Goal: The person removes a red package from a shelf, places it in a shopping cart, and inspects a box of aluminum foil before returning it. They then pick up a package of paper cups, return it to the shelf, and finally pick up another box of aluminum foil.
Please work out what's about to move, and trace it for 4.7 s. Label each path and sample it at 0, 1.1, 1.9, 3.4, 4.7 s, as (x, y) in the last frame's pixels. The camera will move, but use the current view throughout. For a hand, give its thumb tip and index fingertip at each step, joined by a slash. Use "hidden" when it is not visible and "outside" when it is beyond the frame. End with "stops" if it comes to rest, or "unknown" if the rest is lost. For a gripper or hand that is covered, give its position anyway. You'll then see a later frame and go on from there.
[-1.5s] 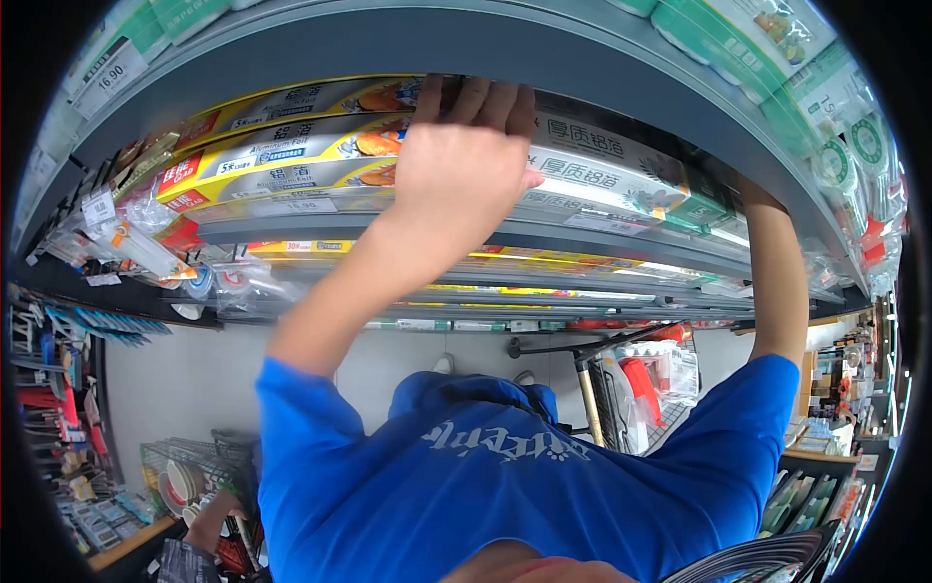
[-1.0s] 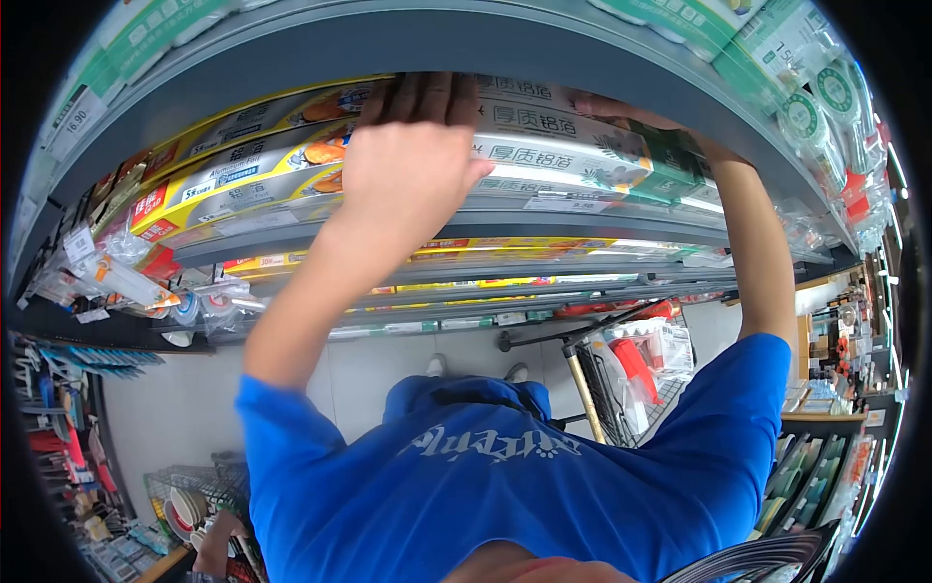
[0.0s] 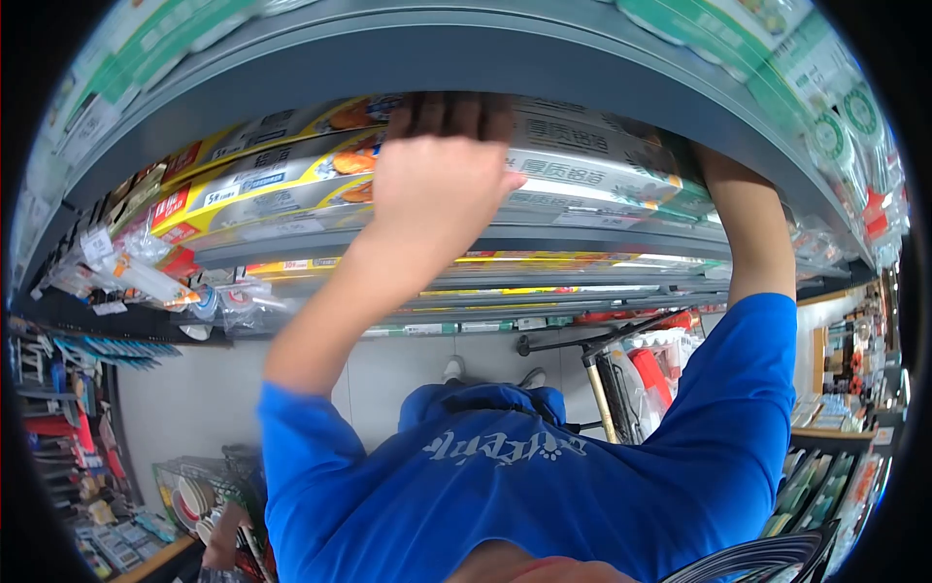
wire shopping cart with gold handle: (641, 382) (641, 382) (641, 382) (641, 382) (668, 390)
left hand: (510, 175)/(503, 103) (521, 191)/(516, 103) (407, 207)/(363, 97) (467, 186)/(427, 93) (591, 400)/(618, 389)
right hand: (594, 100)/(599, 32) (648, 205)/(632, 113) (621, 335)/(634, 319) (712, 134)/(715, 124) (610, 494)/(626, 484)

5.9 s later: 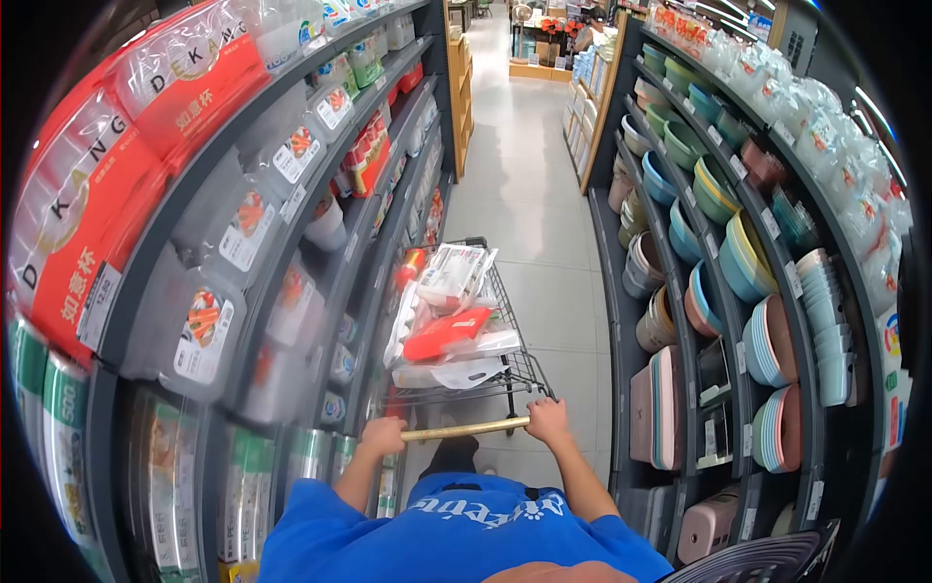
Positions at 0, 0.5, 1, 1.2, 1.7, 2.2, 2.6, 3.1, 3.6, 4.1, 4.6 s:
wire shopping cart with gold handle: (463, 332) (462, 282) (465, 252) (464, 241) (463, 214) (463, 176) (461, 156) (465, 140) (465, 121) stops
red package of cups: (447, 334) (447, 334) (447, 334) (447, 334) (447, 334) (447, 334) (447, 334) (447, 334) (447, 334) (469, 141) (468, 133)
left hand: (400, 440)/(402, 433) (411, 376)/(415, 372) (420, 325)/(418, 322) (416, 313)/(414, 310) (403, 258)/(403, 257) (403, 207)/(403, 209) (411, 179)/(411, 183) (426, 159)/(424, 164) (438, 140)/(436, 145) (436, 136)/(435, 138) (438, 134)/(434, 135)
right hand: (529, 424)/(531, 411) (537, 359)/(535, 356) (536, 330)/(537, 325) (533, 323)/(535, 319) (525, 296)/(523, 293) (513, 228)/(511, 229) (512, 197)/(511, 198) (508, 174)/(509, 174) (489, 138)/(491, 141) (492, 129)/(494, 143) (483, 126)/(484, 133)

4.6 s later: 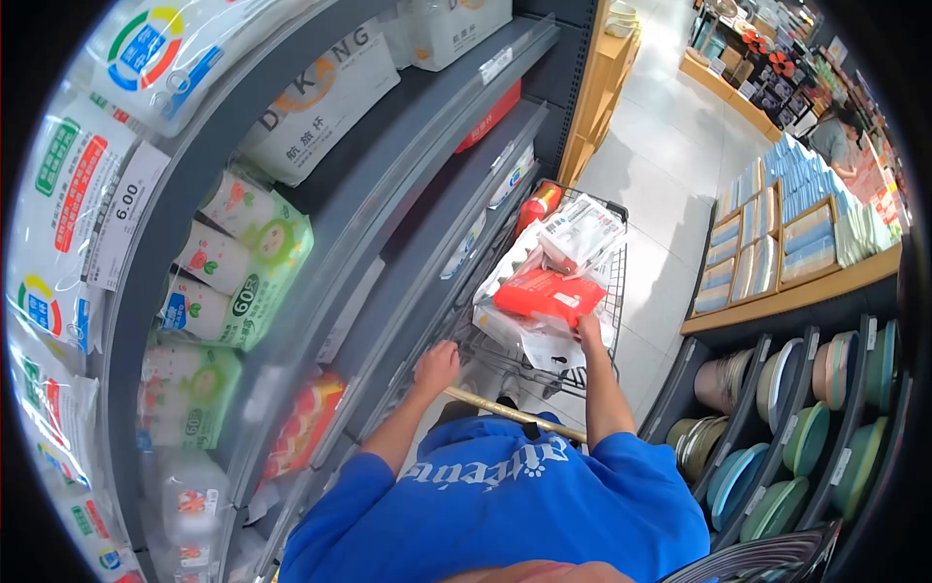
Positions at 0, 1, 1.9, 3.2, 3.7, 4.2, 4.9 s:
wire shopping cart with gold handle: (548, 299) (561, 292) (561, 292) (559, 302) (557, 302) (540, 322) (512, 361)
red package of cups: (549, 296) (482, 212) (423, 195) stops
left hand: (457, 356)/(453, 349) (455, 256)/(428, 232) (395, 214)/(380, 217) (500, 359)/(498, 335) (496, 360)/(493, 345) (478, 380)/(477, 370) (433, 391)/(433, 386)
right hand: (574, 308)/(571, 317) (572, 425)/(583, 401) (563, 421)/(579, 411) (563, 421)/(578, 409) (559, 422)/(574, 406) (544, 447)/(548, 423) (570, 489)/(561, 487)

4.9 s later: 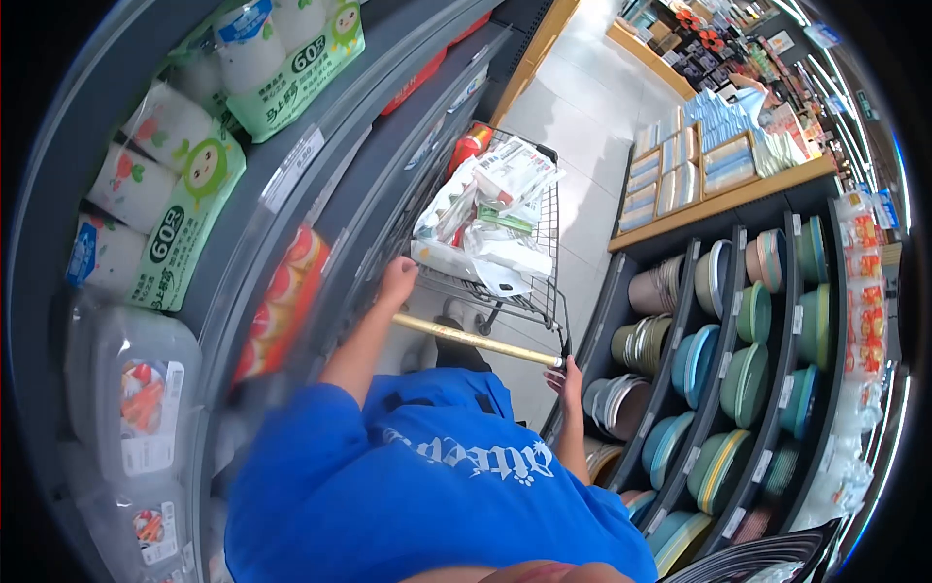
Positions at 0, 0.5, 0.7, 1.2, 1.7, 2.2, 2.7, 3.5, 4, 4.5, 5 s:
wire shopping cart with gold handle: (489, 236) (483, 268) (476, 280) (453, 317) (427, 365) (407, 404) (396, 438) (377, 466) stops
left hand: (416, 269)/(413, 265) (402, 308)/(402, 303) (392, 322)/(393, 319) (362, 356)/(364, 355) (339, 407)/(339, 403) (320, 439)/(323, 436) (338, 493)/(335, 484) (315, 512)/(317, 510) (303, 534)/(305, 531) (260, 526)/(265, 522) (259, 499)/(265, 497)
right hand: (568, 358)/(556, 362) (554, 385)/(554, 381) (548, 397)/(546, 392) (526, 422)/(535, 413) (491, 471)/(498, 457) (477, 500)/(485, 493) (473, 529)/(480, 527) (450, 540)/(453, 531) (445, 549)/(446, 537) stops

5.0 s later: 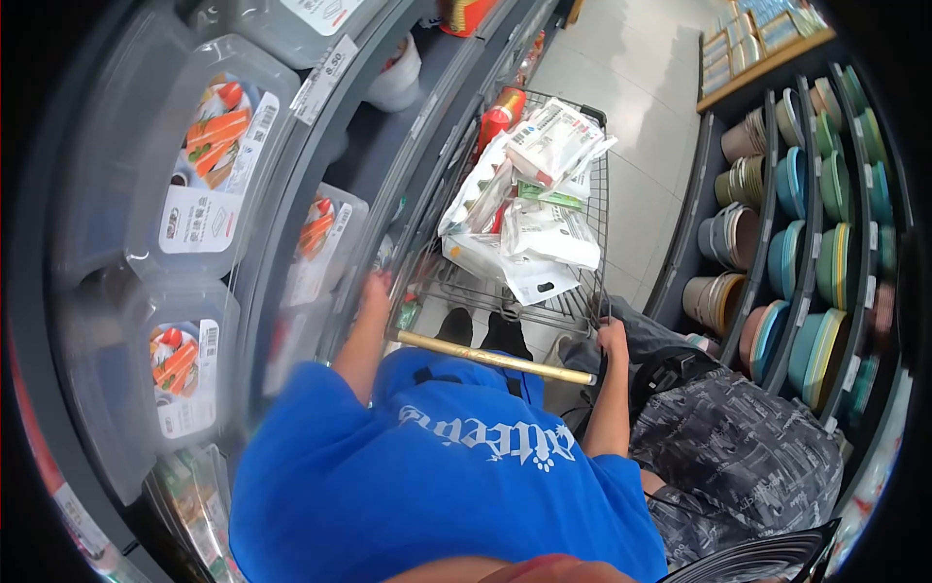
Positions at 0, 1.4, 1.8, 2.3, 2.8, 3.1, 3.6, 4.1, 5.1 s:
wire shopping cart with gold handle: (527, 219) (528, 220) (525, 216) (526, 206) (534, 184) (550, 166) (586, 143) (601, 136) (603, 79)
left hand: (369, 270)/(377, 270) (472, 281)/(467, 265) (459, 280)/(455, 277) (464, 262)/(460, 265) (481, 262)/(472, 252) (499, 241)/(487, 228) (546, 208)/(522, 212) (560, 200)/(532, 199) (561, 126)/(544, 131)
right hand: (602, 334)/(600, 322) (598, 334)/(598, 324) (575, 353)/(593, 344) (524, 352)/(540, 354) (552, 341)/(551, 337) (567, 319)/(565, 314) (603, 289)/(602, 286) (622, 270)/(621, 263) (632, 180)/(629, 179)

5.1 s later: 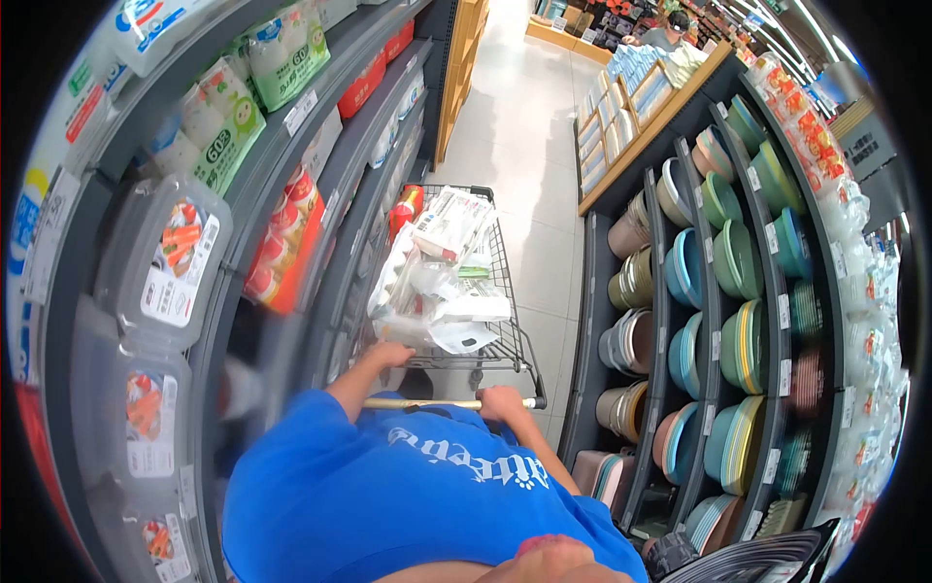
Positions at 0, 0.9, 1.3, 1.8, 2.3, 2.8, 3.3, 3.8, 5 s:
wire shopping cart with gold handle: (449, 286) (449, 202) (455, 191) (467, 165) (473, 144) (475, 128) stops
white plastic package with cut-out handle: (462, 335) (462, 335) (462, 335) (462, 335) (462, 335) (462, 335) (462, 335) (462, 335) (486, 223)
left hand: (413, 352)/(400, 354) (409, 257)/(404, 264) (413, 257)/(409, 263) (428, 220)/(420, 230) (435, 189)/(429, 198) (441, 165)/(435, 173) (448, 168)/(442, 173) (486, 109)/(484, 98) (473, 163)/(482, 162)
right hand: (485, 409)/(483, 404) (493, 313)/(492, 310) (501, 296)/(499, 294) (512, 253)/(508, 253) (515, 225)/(508, 225) (517, 200)/(515, 202) (520, 197)/(520, 201) (515, 178)/(507, 182) (507, 159)/(507, 162)

